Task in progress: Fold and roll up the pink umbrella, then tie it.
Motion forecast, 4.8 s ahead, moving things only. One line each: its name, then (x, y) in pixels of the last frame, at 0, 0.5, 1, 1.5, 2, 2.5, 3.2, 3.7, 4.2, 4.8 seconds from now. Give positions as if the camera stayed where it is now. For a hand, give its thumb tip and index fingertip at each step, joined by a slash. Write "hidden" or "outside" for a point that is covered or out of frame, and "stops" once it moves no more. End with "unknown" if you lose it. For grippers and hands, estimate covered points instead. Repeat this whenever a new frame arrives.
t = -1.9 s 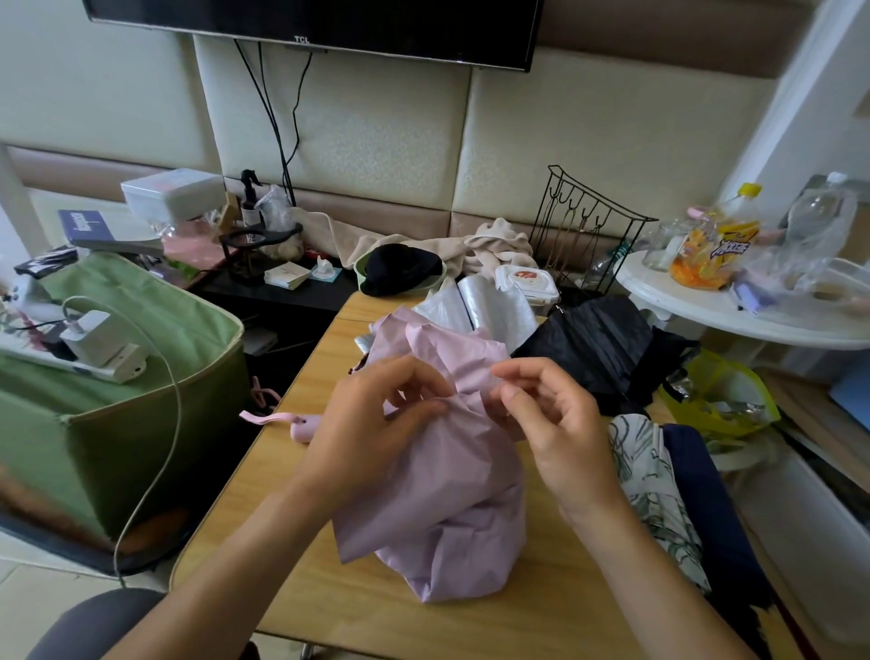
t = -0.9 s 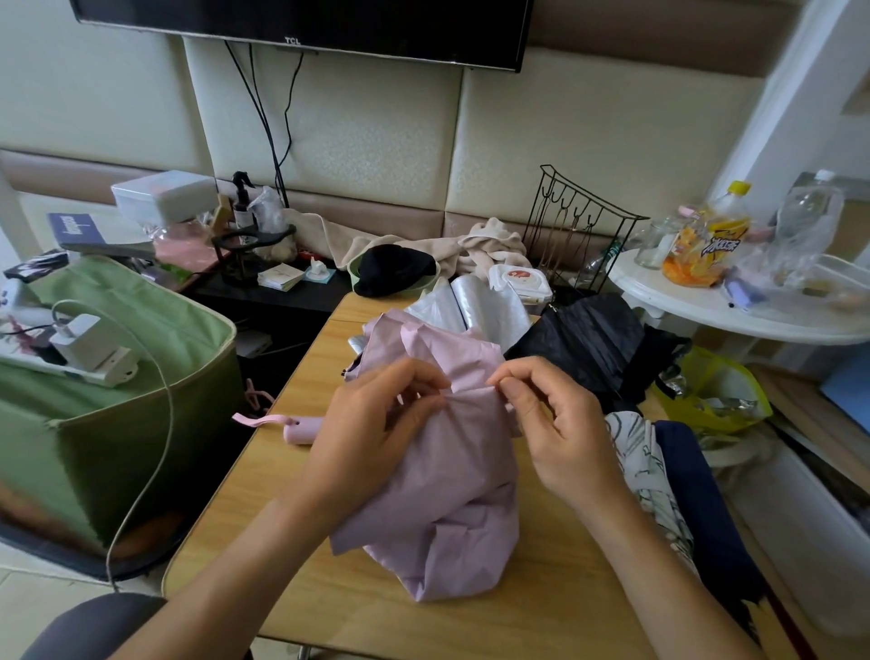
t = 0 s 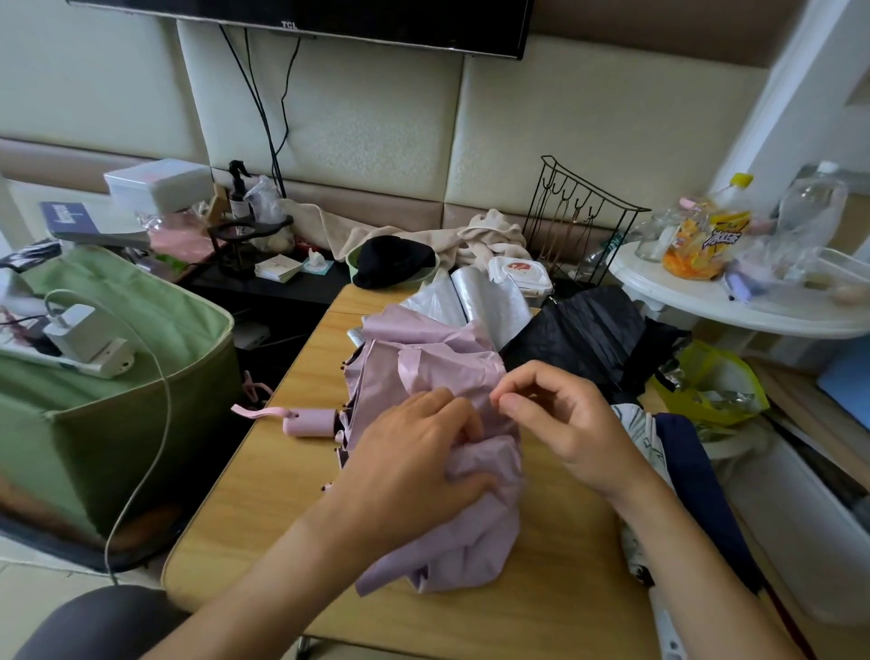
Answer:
pink folding umbrella: (432, 442) (439, 448) (443, 449) (443, 448) (435, 443) (426, 441) (425, 417) stops
left hand: (500, 476)/(480, 440) (479, 430)/(475, 429) (479, 423)/(475, 420) (459, 404)/(456, 409) (371, 318)/(362, 350) (380, 371)/(387, 364) (461, 505)/(472, 479) (441, 386)/(440, 398) (428, 415)/(413, 422) (375, 403)/(398, 406)
right hand: (502, 400)/(494, 402) (525, 404)/(517, 403) (500, 403)/(501, 430) (513, 375)/(511, 400) (511, 382)/(514, 387) (513, 384)/(513, 382) (497, 388)/(500, 383) (482, 425)/(476, 420) (483, 416)/(488, 415) (497, 397)/(501, 413)

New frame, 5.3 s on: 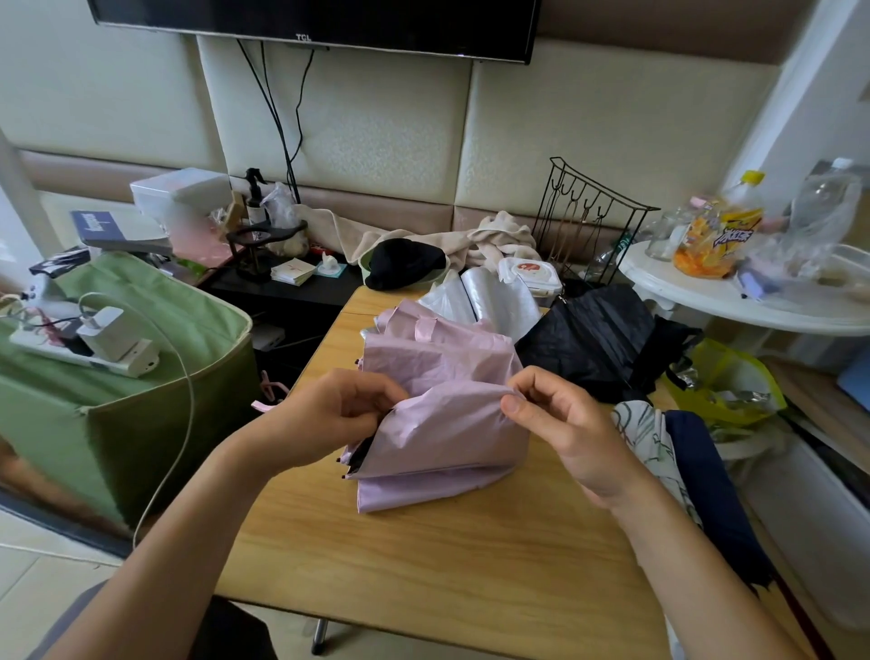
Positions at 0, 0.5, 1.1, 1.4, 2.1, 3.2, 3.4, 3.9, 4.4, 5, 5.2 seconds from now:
pink folding umbrella: (438, 411) (440, 411) (436, 412) (439, 415) (442, 424) (448, 459) stops
left hand: (371, 421)/(406, 419) (417, 420)/(426, 398) (389, 362)/(394, 418) (430, 391)/(411, 411) (399, 474)/(374, 454) (429, 598)/(412, 578) (408, 603)/(379, 596) (459, 589)/(470, 532) (441, 548)/(446, 544) (419, 586)/(437, 524) (347, 554)/(395, 506)
right hand: (502, 401)/(506, 417) (485, 408)/(492, 417) (481, 402)/(486, 409) (475, 420)/(483, 418) (560, 489)/(548, 493) (532, 567)/(546, 572) (522, 586)/(543, 592) (529, 500)/(527, 504) (534, 509)/(531, 500) (535, 490)/(535, 496) (542, 499)/(545, 504)

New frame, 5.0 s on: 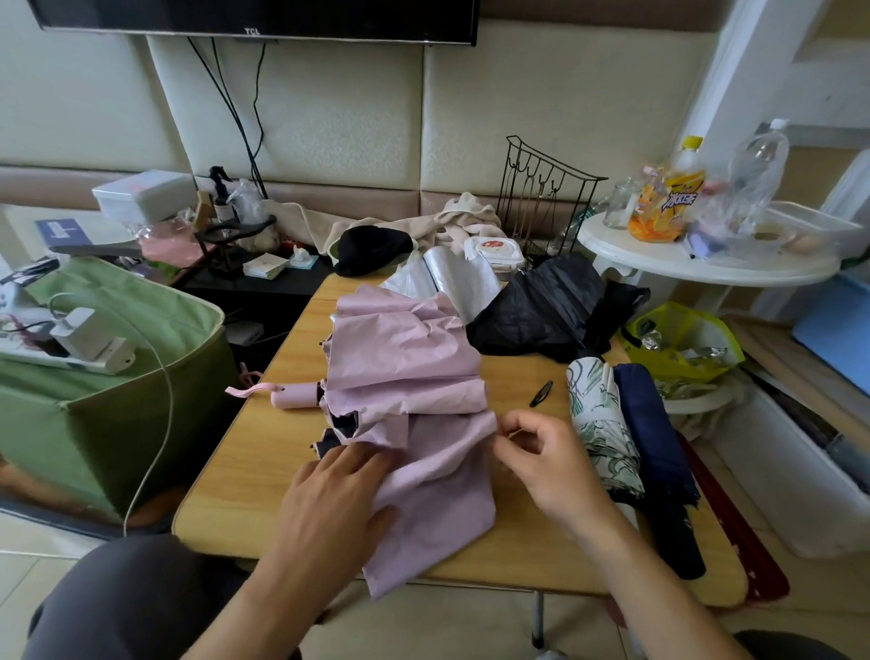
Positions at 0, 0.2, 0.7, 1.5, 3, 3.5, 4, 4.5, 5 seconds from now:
pink folding umbrella: (408, 415) (410, 414) (406, 417) (403, 419) (402, 427) (389, 411) (400, 401) stops
left hand: (386, 531)/(400, 477) (320, 511)/(362, 466) (341, 469)/(355, 503) (394, 564)/(370, 533) (339, 572)/(374, 547) (495, 440)/(508, 448) (489, 456)/(494, 468) (491, 458)/(471, 464) (490, 465)/(481, 471)
right hand: (485, 438)/(486, 444) (494, 447)/(496, 450) (493, 465)/(482, 471) (483, 474)/(483, 483) (475, 500)/(485, 500) (473, 522)/(481, 516) (482, 517)/(500, 501) (478, 523)/(478, 516) (482, 531)/(478, 535)

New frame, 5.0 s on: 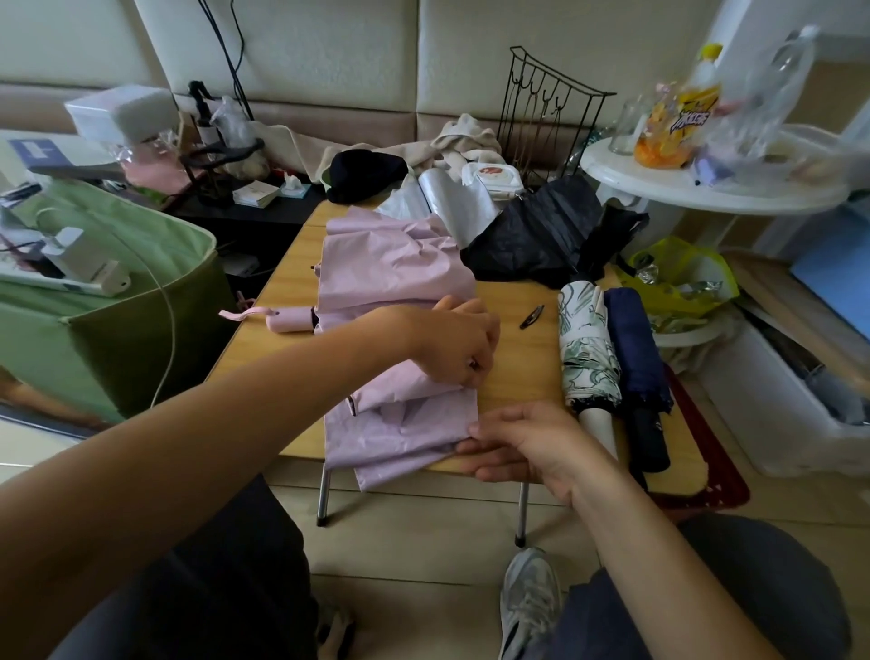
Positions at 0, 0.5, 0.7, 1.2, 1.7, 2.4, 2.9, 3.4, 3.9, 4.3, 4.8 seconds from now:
pink folding umbrella: (397, 316) (395, 326) (399, 324) (396, 325) (396, 332) (395, 337) (400, 340) (397, 339) (394, 336) (395, 339) (398, 345)
left hand: (478, 377)/(469, 381) (473, 351)/(466, 334) (441, 396)/(437, 345) (434, 362)/(431, 348) (335, 395)/(380, 386) (370, 480)/(385, 439) (411, 351)/(403, 346) (430, 405)/(423, 343) (435, 422)/(444, 362) (365, 319)/(364, 341) (343, 297)/(336, 332)
right hand: (468, 431)/(465, 436) (504, 380)/(498, 389) (483, 348)/(475, 359) (467, 343)/(464, 362) (460, 374)/(478, 380) (457, 393)/(477, 401) (462, 344)/(478, 376) (454, 344)/(460, 354) (477, 317)/(462, 320) (435, 307)/(439, 303) (464, 328)/(471, 307)

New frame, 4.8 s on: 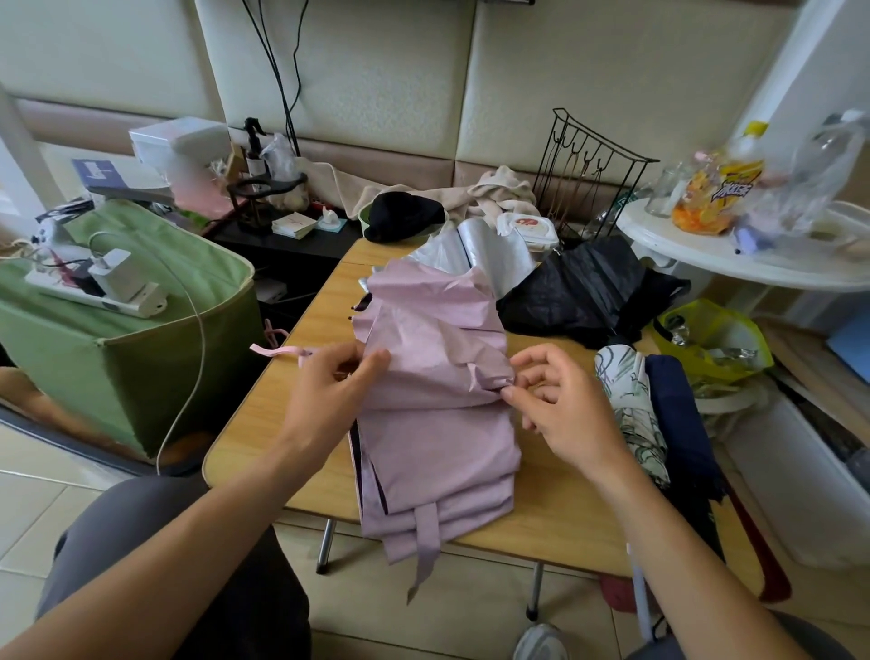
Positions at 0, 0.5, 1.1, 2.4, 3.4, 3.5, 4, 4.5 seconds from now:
left hand: (385, 347)/(373, 381) (375, 369)/(399, 380) (379, 357)/(377, 389) (370, 364)/(362, 362) (378, 337)/(374, 341) (381, 353)/(381, 325) (495, 340)/(489, 334) (477, 368)/(477, 376)
right hand: (504, 389)/(514, 368) (516, 367)/(516, 367) (501, 376)/(509, 362) (517, 369)/(512, 361) (506, 352)/(503, 342) (491, 364)/(490, 353) (505, 355)/(491, 344) (520, 355)/(499, 367)

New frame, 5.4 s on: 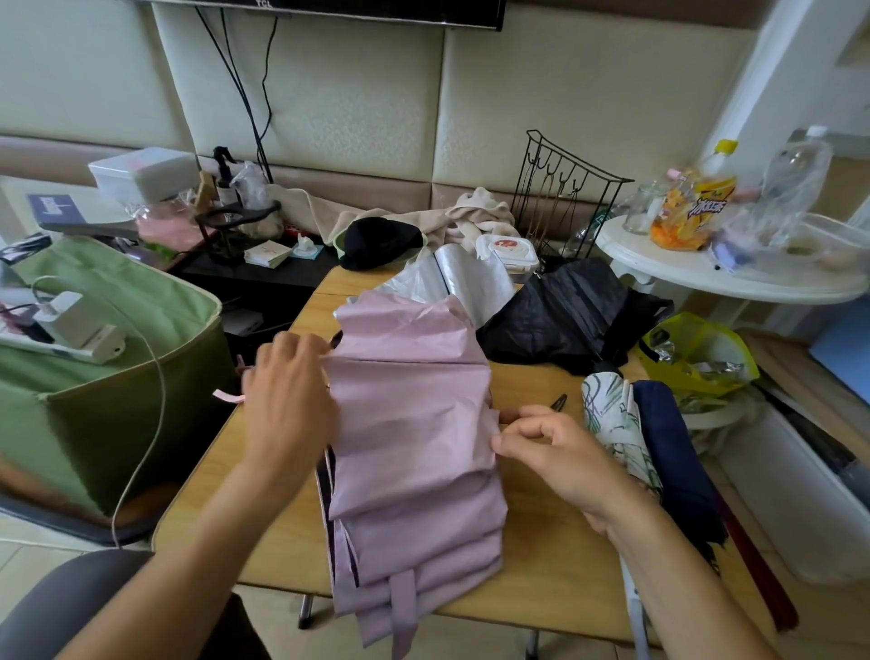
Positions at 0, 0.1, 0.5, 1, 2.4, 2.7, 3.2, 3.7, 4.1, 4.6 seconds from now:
left hand: (305, 394)/(321, 347) (296, 396)/(301, 348) (310, 409)/(324, 397) (304, 411)/(313, 384) (334, 338)/(344, 358) (326, 337)/(339, 364) (320, 337)/(332, 364) (367, 398)/(361, 379) (386, 385)/(382, 382) (374, 373)/(359, 372)
right hand: (488, 439)/(484, 453) (487, 442)/(485, 455) (490, 446)/(485, 459) (467, 438)/(481, 443) (484, 379)/(492, 373) (482, 374)/(493, 370) (478, 368)/(486, 372) (491, 395)/(486, 381) (497, 373)/(500, 363) (492, 369)/(491, 365)

